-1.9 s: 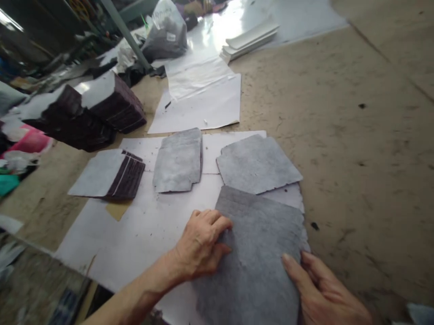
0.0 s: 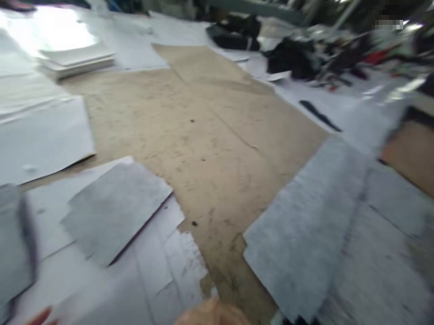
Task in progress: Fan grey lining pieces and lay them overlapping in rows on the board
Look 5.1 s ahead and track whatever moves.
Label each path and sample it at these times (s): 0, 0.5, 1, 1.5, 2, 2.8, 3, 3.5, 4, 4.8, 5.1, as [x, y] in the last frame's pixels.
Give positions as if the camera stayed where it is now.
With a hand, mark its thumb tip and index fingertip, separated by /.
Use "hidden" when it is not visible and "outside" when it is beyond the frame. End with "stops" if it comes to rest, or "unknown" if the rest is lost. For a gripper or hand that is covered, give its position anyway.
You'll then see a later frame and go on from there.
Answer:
fanned stack of grey lining pieces: hidden hidden [420, 247] [402, 233] [397, 235] [404, 240] [403, 239] [397, 237] [412, 236] [425, 238] outside

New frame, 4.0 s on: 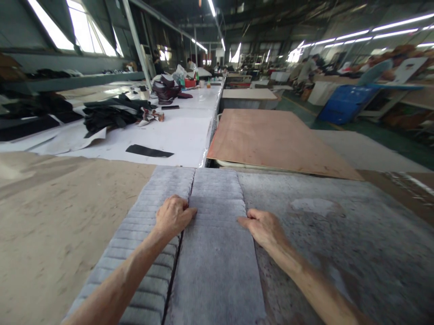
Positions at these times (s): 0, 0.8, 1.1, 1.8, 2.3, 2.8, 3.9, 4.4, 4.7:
fanned stack of grey lining pieces: [217, 260] [216, 266] [215, 280] [215, 280] [215, 280] [215, 280] [218, 272] stops
left hand: [193, 207]/[187, 216] [192, 207]/[186, 205] [211, 264]/[208, 233] [215, 306]/[214, 263] [215, 309]/[210, 264] [222, 252]/[208, 215] [221, 248]/[208, 214] [220, 247]/[208, 215] [218, 247]/[207, 215]
right hand: [242, 219]/[252, 228] [242, 220]/[246, 224] [245, 227]/[251, 214] [224, 262]/[222, 230] [217, 261]/[217, 225] [216, 263]/[217, 227] [239, 235]/[244, 247] [239, 235]/[243, 246] [241, 241]/[254, 258]

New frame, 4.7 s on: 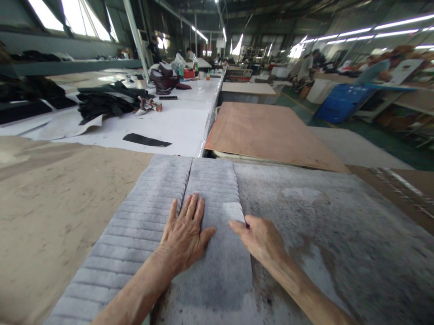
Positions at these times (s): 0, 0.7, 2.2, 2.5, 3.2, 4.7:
fanned stack of grey lining pieces: [214, 248] [214, 251] [218, 213] stops
right hand: [234, 223]/[245, 237] [238, 231]/[250, 247] unknown

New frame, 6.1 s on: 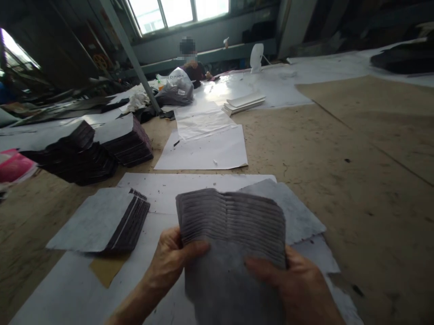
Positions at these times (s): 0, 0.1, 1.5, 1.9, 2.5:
stack of grey lining pieces: [232, 257] [239, 276] hidden hidden outside
left hand: [209, 244]/[210, 236] [214, 255]/[214, 244] unknown
right hand: [250, 257]/[245, 245] [260, 268]/[250, 260] unknown

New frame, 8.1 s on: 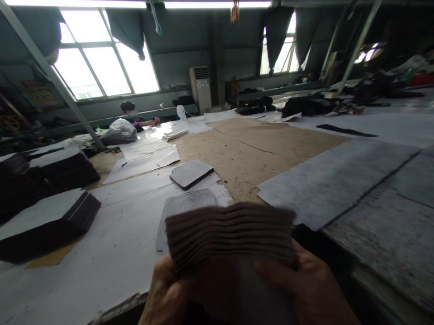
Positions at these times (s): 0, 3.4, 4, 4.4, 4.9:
stack of grey lining pieces: [231, 262] [147, 260] [121, 257] [114, 257] [114, 257]
left hand: [216, 264]/[216, 257] [109, 273]/[120, 259] [97, 237]/[99, 235] [74, 245]/[58, 231] [55, 260]/[56, 241]
right hand: [256, 264]/[248, 247] [158, 239]/[162, 241] [147, 214]/[142, 204] [97, 254]/[101, 224] [88, 294]/[92, 244]

